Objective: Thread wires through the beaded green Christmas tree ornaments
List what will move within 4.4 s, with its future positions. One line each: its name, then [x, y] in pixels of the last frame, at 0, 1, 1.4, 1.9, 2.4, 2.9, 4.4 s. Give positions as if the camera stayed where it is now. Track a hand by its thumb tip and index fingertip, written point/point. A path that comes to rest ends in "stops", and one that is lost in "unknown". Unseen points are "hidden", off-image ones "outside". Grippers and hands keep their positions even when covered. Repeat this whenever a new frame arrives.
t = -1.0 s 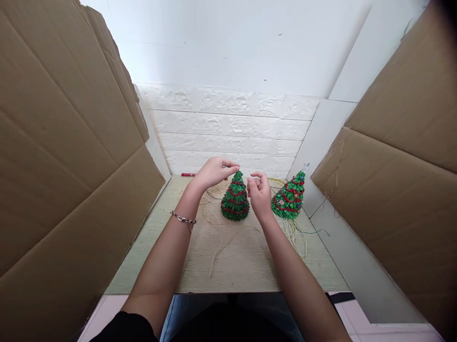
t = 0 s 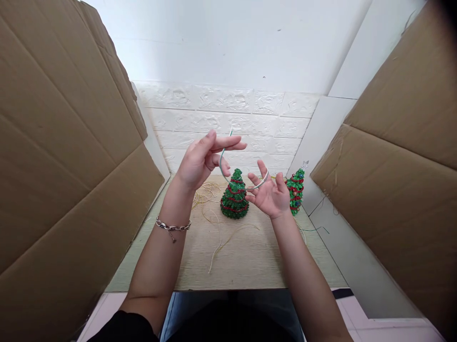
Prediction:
pair of thin green and white wires: [225, 172] [240, 184] [236, 191] [226, 201] [230, 203] [231, 200] [238, 198]
left hand: [210, 125]/[239, 137] [255, 181]/[252, 183] [255, 179]/[252, 182] [250, 184]/[250, 188] [250, 184]/[246, 191] [246, 181]/[240, 190] [243, 178]/[241, 185]
right hand: [278, 169]/[254, 164] [250, 180]/[245, 183] [251, 187]/[239, 190] [239, 189]/[239, 186] [239, 188]/[239, 185] [242, 185]/[243, 187] [235, 186]/[238, 188]

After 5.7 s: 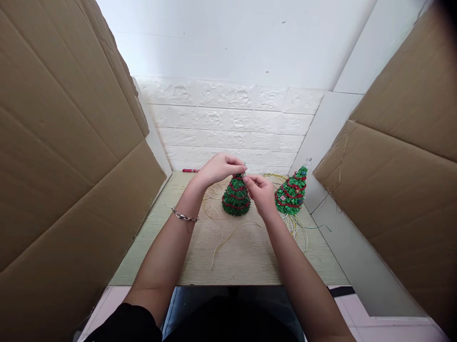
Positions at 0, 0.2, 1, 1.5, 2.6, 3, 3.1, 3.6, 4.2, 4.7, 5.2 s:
pair of thin green and white wires: [246, 174] [248, 172] [260, 169] [255, 173] [258, 174] [256, 173] [254, 174] [256, 178] [255, 176] [257, 178] [257, 179]
left hand: [246, 170]/[244, 176] [247, 166]/[244, 169] [239, 193]/[244, 182] [248, 187]/[241, 177] [236, 187]/[237, 179] [243, 190]/[241, 184] [246, 191]/[242, 182] [249, 174]/[252, 176] [249, 175]/[246, 181] [236, 171]/[235, 176] [240, 172]/[237, 175]
right hand: [243, 177]/[243, 180] [247, 176]/[247, 179] [258, 170]/[258, 177] [253, 173]/[253, 178] [253, 173]/[254, 178] [256, 175]/[253, 180] [256, 178]/[253, 182] [260, 183]/[261, 191] [255, 178]/[250, 176] [258, 178]/[254, 179] [257, 179]/[255, 184]

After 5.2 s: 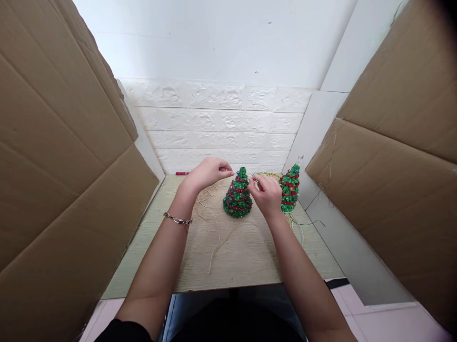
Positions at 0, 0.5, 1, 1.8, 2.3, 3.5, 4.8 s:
pair of thin green and white wires: [252, 180] [249, 177] [246, 175] [249, 173] [266, 167] [266, 177] [251, 164]
left hand: [234, 174]/[231, 177] [239, 176]/[246, 168] [242, 178]/[245, 174] [245, 174]/[247, 179] [247, 176]/[246, 180] [244, 170]/[248, 173] [255, 159]/[261, 160]
right hand: [252, 179]/[250, 184] [249, 179]/[248, 178] [246, 179]/[244, 173] [248, 174]/[252, 168] [279, 166]/[282, 179] [258, 161]/[258, 157] [244, 172]/[243, 169]

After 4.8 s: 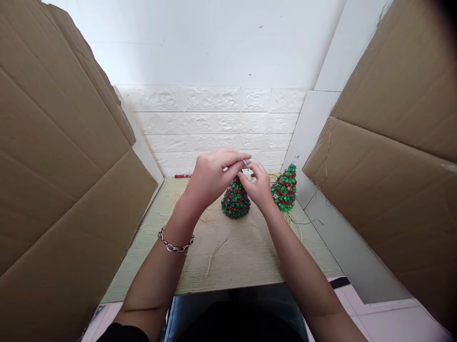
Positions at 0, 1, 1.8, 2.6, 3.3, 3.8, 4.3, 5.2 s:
green beaded Christmas tree with red garland: [236, 198] [236, 198] [234, 198] [234, 198] [235, 198] [235, 197] [236, 196] [221, 185]
pair of thin green and white wires: [246, 165] [246, 166] [246, 173] [242, 174] hidden hidden hidden hidden
left hand: [247, 161]/[254, 161] [245, 168]/[245, 174] [243, 177]/[242, 184] [240, 175]/[242, 178] [239, 176]/[240, 181] [237, 177]/[239, 171] [244, 190]/[240, 173] [215, 169]/[214, 163]
right hand: [240, 174]/[239, 171] [253, 171]/[246, 167] [251, 173]/[247, 174] [242, 177]/[240, 180] [256, 172]/[252, 169] [261, 170]/[259, 167] [257, 172]/[255, 168] [253, 170]/[249, 168]

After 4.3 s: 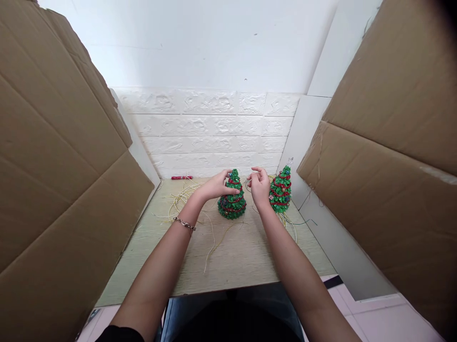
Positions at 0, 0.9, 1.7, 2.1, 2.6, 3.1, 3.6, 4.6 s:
green beaded Christmas tree with red garland: [232, 198] [217, 187] [200, 181] [193, 178] [193, 181] [194, 183] [195, 184] [196, 195]
pair of thin green and white wires: hidden hidden [210, 183] [208, 186] [208, 189] [209, 189] [210, 190] [213, 206]
loose pale yellow wire: [215, 247] [215, 247] [215, 247] [225, 240] [233, 225] stops
left hand: [240, 192]/[237, 175] [212, 171]/[211, 166] unknown
right hand: [253, 174]/[251, 170] [249, 172]/[245, 170] [215, 197]/[219, 204] [216, 223]/[218, 224] [234, 200]/[243, 202] [239, 223]/[236, 212] [247, 216]/[238, 205] [228, 195]/[236, 206]

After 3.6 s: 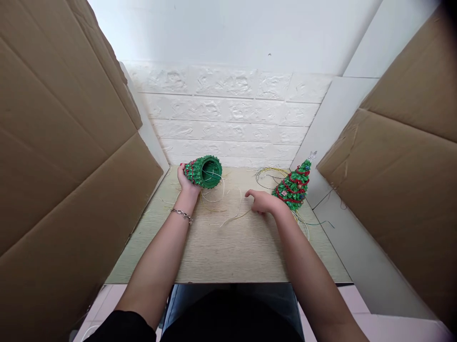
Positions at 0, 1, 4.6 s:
green beaded Christmas tree with red garland: [203, 172] [204, 182] [205, 183]
pair of thin green and white wires: [218, 179] [221, 195] [215, 198]
right hand: [256, 209]/[246, 197] [237, 186]/[245, 197] [251, 196]/[243, 188]

